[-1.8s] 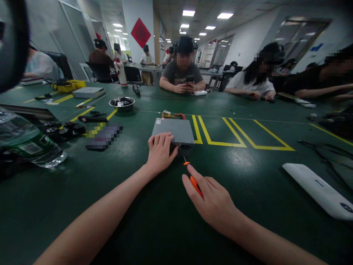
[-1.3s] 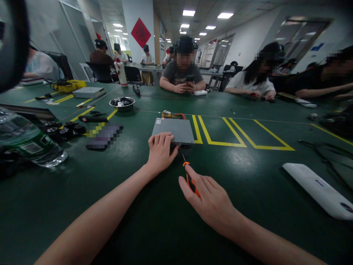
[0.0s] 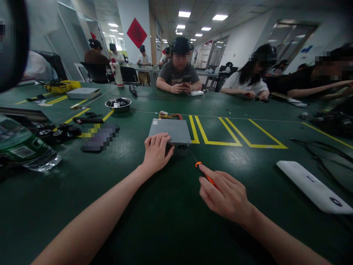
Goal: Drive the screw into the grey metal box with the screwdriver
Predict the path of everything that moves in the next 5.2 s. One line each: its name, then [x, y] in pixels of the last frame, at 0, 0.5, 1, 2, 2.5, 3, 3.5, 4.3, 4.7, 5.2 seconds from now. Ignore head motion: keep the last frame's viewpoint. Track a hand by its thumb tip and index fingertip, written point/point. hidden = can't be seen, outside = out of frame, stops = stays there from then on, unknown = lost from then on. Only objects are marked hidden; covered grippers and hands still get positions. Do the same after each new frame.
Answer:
right hand: [202, 186]/[199, 183] [203, 184]/[200, 181] [206, 183]/[202, 179] [202, 187]/[193, 181] [200, 185]/[195, 177] [200, 183]/[199, 175] [199, 183]/[198, 176] [200, 185]/[195, 178] [199, 185]/[192, 180] [202, 184]/[195, 177]

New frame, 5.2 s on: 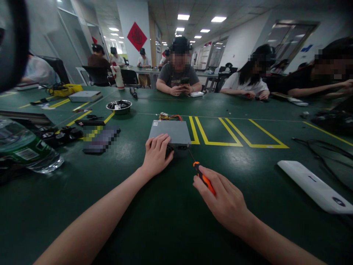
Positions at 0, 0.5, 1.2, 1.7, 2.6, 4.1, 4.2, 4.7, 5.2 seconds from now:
right hand: [202, 184]/[195, 178] [201, 184]/[197, 177] [207, 184]/[198, 177] [207, 183]/[198, 175] [204, 179]/[203, 177] [199, 180]/[200, 173] [198, 181]/[199, 173] [198, 181]/[196, 173] [199, 184]/[196, 173]

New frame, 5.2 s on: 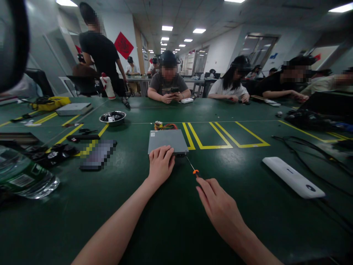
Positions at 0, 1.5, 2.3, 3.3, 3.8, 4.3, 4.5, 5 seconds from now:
left hand: [173, 157]/[174, 151] [174, 157]/[174, 151] [173, 158]/[174, 151] [176, 168]/[186, 158] [176, 167]/[187, 157] [169, 162]/[174, 155] [170, 162]/[173, 153] [171, 161]/[174, 151]
right hand: [201, 190]/[196, 179] [197, 197]/[190, 193] [197, 189]/[197, 191] [200, 190]/[201, 188] [200, 190]/[201, 188] [196, 193]/[195, 191] [194, 193]/[193, 190] [194, 190]/[192, 189]

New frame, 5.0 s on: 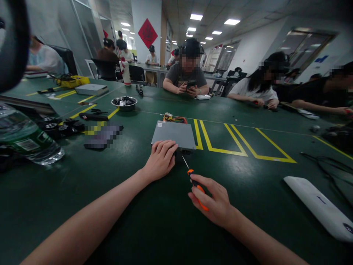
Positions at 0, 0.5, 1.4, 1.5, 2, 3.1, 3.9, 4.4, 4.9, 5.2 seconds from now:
orange and black screwdriver: [194, 180] [186, 181] [193, 171] [191, 171] [189, 178] [193, 175] [196, 175] [195, 174] [195, 176] [191, 178]
right hand: [193, 193]/[192, 192] [184, 205]/[180, 194] [190, 186]/[188, 178] [193, 185]/[190, 176] [196, 197]/[183, 189] [197, 190]/[188, 182] [196, 187]/[193, 180] [197, 188]/[194, 180] [197, 190]/[193, 182] [192, 192]/[191, 184]

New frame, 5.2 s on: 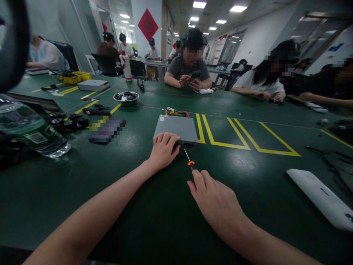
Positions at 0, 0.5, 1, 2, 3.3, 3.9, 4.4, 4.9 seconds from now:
orange and black screwdriver: [194, 169] [189, 172] [184, 170] [188, 164] [189, 165] [194, 172] [205, 166] [205, 166]
right hand: [195, 182]/[193, 175] [189, 183]/[191, 181] [187, 183]/[178, 177] [187, 177]/[186, 169] [191, 177]/[184, 171] [193, 185]/[189, 180] [201, 176]/[199, 171] [201, 175]/[198, 171]

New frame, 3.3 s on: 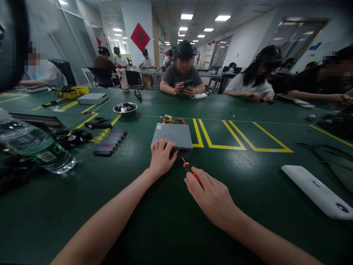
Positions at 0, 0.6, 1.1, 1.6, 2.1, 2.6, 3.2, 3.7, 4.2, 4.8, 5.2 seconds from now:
orange and black screwdriver: [190, 171] [195, 177] [204, 171] [204, 171] [197, 174] [202, 173] [201, 174] [198, 175] stops
right hand: [192, 182]/[186, 176] [195, 189]/[191, 184] [202, 180]/[199, 176] [201, 179]/[198, 175] [201, 187]/[192, 180] [211, 186]/[203, 181] [211, 185]/[201, 175] [205, 189]/[194, 176] [201, 189]/[191, 180] [200, 189]/[191, 178] [203, 192]/[192, 181]

